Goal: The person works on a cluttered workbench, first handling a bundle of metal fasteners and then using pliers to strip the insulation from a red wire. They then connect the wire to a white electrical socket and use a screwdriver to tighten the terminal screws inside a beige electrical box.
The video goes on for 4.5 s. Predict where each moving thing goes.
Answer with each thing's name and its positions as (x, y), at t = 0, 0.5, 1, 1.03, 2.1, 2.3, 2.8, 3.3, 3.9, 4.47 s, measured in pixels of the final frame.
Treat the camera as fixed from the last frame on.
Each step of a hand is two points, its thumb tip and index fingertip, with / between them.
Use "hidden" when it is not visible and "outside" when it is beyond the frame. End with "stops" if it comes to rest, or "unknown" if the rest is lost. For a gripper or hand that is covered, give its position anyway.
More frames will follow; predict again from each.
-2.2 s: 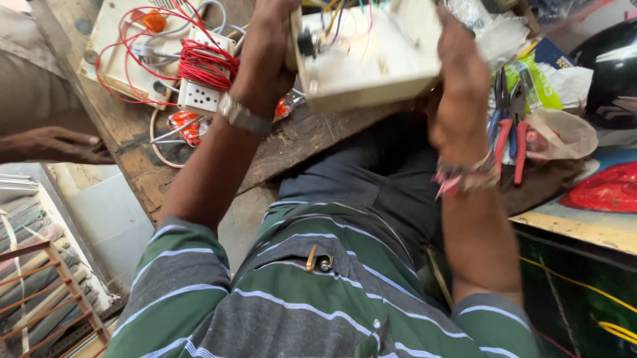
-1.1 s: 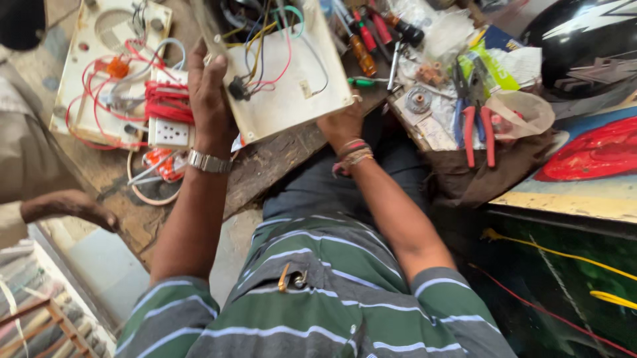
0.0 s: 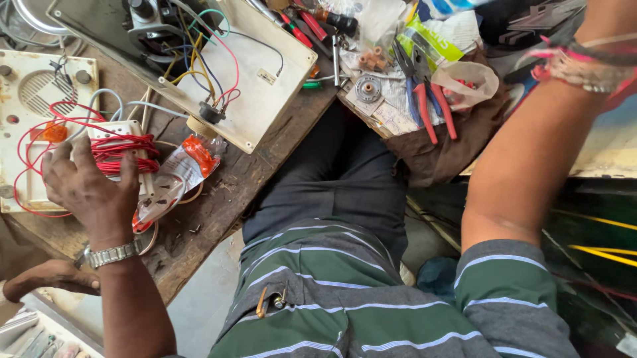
white extension socket board: (121, 154) (121, 154) (132, 149) (133, 150) (272, 189) (301, 167) (357, 144) (314, 176) (327, 149) (371, 151)
long red wire: (95, 155) (95, 155) (115, 148) (118, 149) (259, 194) (290, 172) (136, 163) (82, 173) (94, 170) (93, 164)
left hand: (130, 167)/(90, 146) (164, 190)/(97, 152) (146, 160)/(95, 151) (144, 158)/(74, 149) (213, 163)/(245, 142) (241, 165)/(278, 179) (20, 161)/(16, 157) (277, 213)/(265, 170) (295, 206)/(289, 175) (29, 178)/(22, 164)

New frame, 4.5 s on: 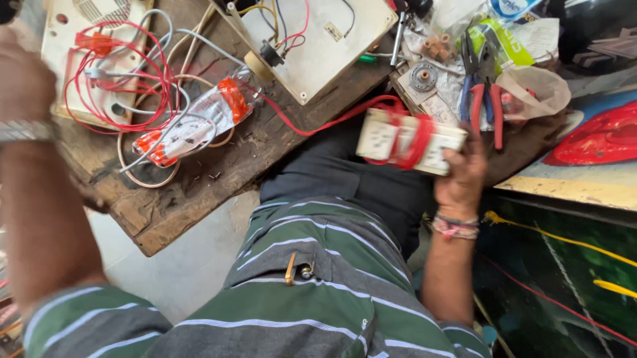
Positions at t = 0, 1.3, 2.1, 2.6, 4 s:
white extension socket board: (411, 141) (391, 132) (339, 122) (372, 131) (334, 99)
long red wire: (134, 82) (162, 88) (140, 100) (137, 97) (143, 91)
left hand: (68, 81)/(64, 65) (113, 100)/(117, 86) (328, 166)/(314, 132) (175, 88)/(174, 106) (313, 128)/(284, 79)
right hand: (445, 151)/(461, 124) (423, 135)/(438, 115) (378, 129)/(382, 110) (407, 135)/(419, 115) (363, 102)/(368, 88)

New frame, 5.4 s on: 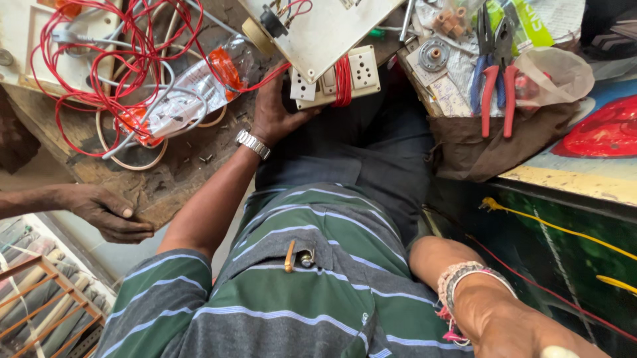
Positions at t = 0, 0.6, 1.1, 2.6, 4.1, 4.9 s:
left hand: (318, 111)/(290, 56) (316, 111)/(289, 58) (319, 110)/(294, 68) (299, 98)/(287, 79) (305, 110)/(292, 85) (304, 107)/(288, 84)
right hand: (477, 320)/(553, 282) (401, 130)/(458, 86) (347, 93)/(375, 68) (339, 91)/(350, 74) (338, 91)/(346, 79) (338, 91)/(344, 80)

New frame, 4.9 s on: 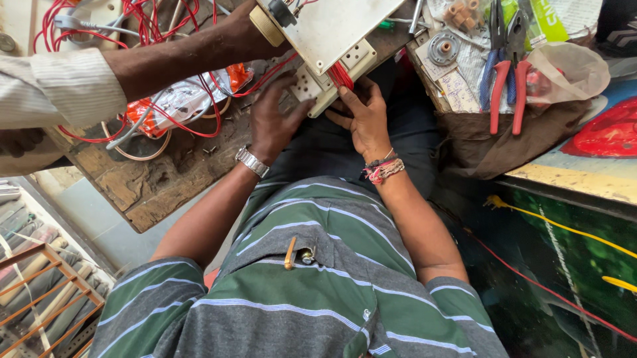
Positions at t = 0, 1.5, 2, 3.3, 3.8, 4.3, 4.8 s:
white extension socket board: (333, 77) (329, 80) (326, 84) (313, 84) (314, 82) (321, 78) (322, 80)
left hand: (310, 104)/(294, 81) (295, 87)/(290, 76) (293, 92)/(291, 93) (290, 90)/(270, 61) (261, 79)/(268, 61) (274, 95)/(276, 66) (261, 83)/(273, 84)
right hand: (344, 88)/(350, 77) (337, 92)/(373, 60) (344, 73)/(379, 44) (336, 80)/(354, 67) (334, 80)/(353, 65) (283, 104)/(282, 70) (277, 104)/(276, 68)

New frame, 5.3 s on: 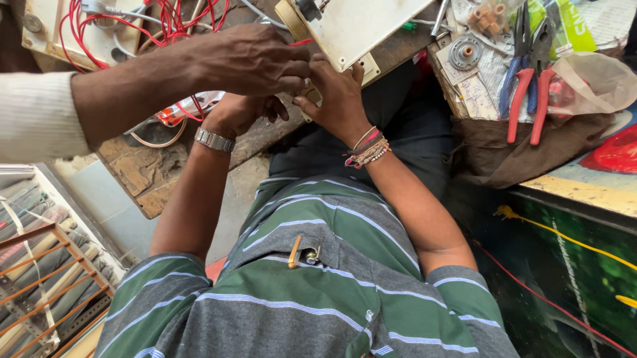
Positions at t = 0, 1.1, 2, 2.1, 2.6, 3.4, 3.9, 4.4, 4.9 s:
left hand: (278, 77)/(290, 77) (289, 88)/(311, 68) (290, 89)/(281, 47) (291, 94)/(285, 46) (299, 101)/(305, 58) (296, 80)/(299, 64) (293, 73)/(302, 64) (316, 99)/(297, 50) (315, 106)/(301, 58)
right hand: (298, 103)/(306, 71) (334, 97)/(348, 58) (333, 95)/(349, 57) (334, 95)/(348, 56) (338, 96)/(353, 58) (383, 103)/(395, 86) (384, 106)/(388, 99) stops

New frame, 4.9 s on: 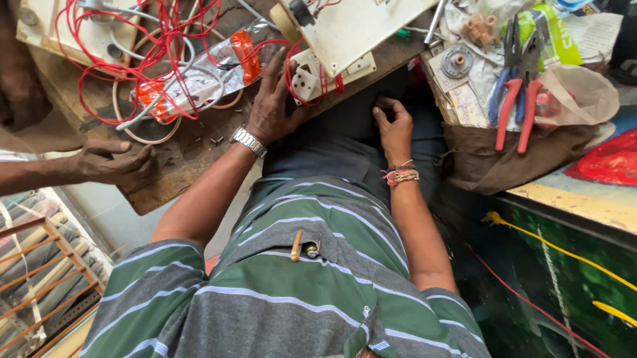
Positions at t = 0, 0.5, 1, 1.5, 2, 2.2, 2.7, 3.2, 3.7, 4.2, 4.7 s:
white extension socket board: (332, 75) (331, 76) (331, 79) (356, 86) (305, 102) (352, 70) (346, 76) (327, 56) (332, 74) (304, 70) (313, 64)
left hand: (306, 108)/(293, 60) (308, 108)/(292, 61) (308, 109)/(296, 66) (324, 116)/(311, 73) (359, 109)/(353, 63) (366, 89)/(359, 39) (341, 102)/(332, 54) (303, 95)/(270, 44) (303, 100)/(260, 46) (262, 65)/(291, 76) (296, 94)/(285, 59)
right hand: (375, 109)/(378, 102) (373, 107)/(377, 101) (373, 108)/(377, 101) (384, 121)/(392, 115) (434, 211)/(445, 195) outside (630, 350)/outside (453, 201)/(462, 197) (362, 196)/(366, 187) (367, 170)/(364, 161) (368, 172)/(364, 163)

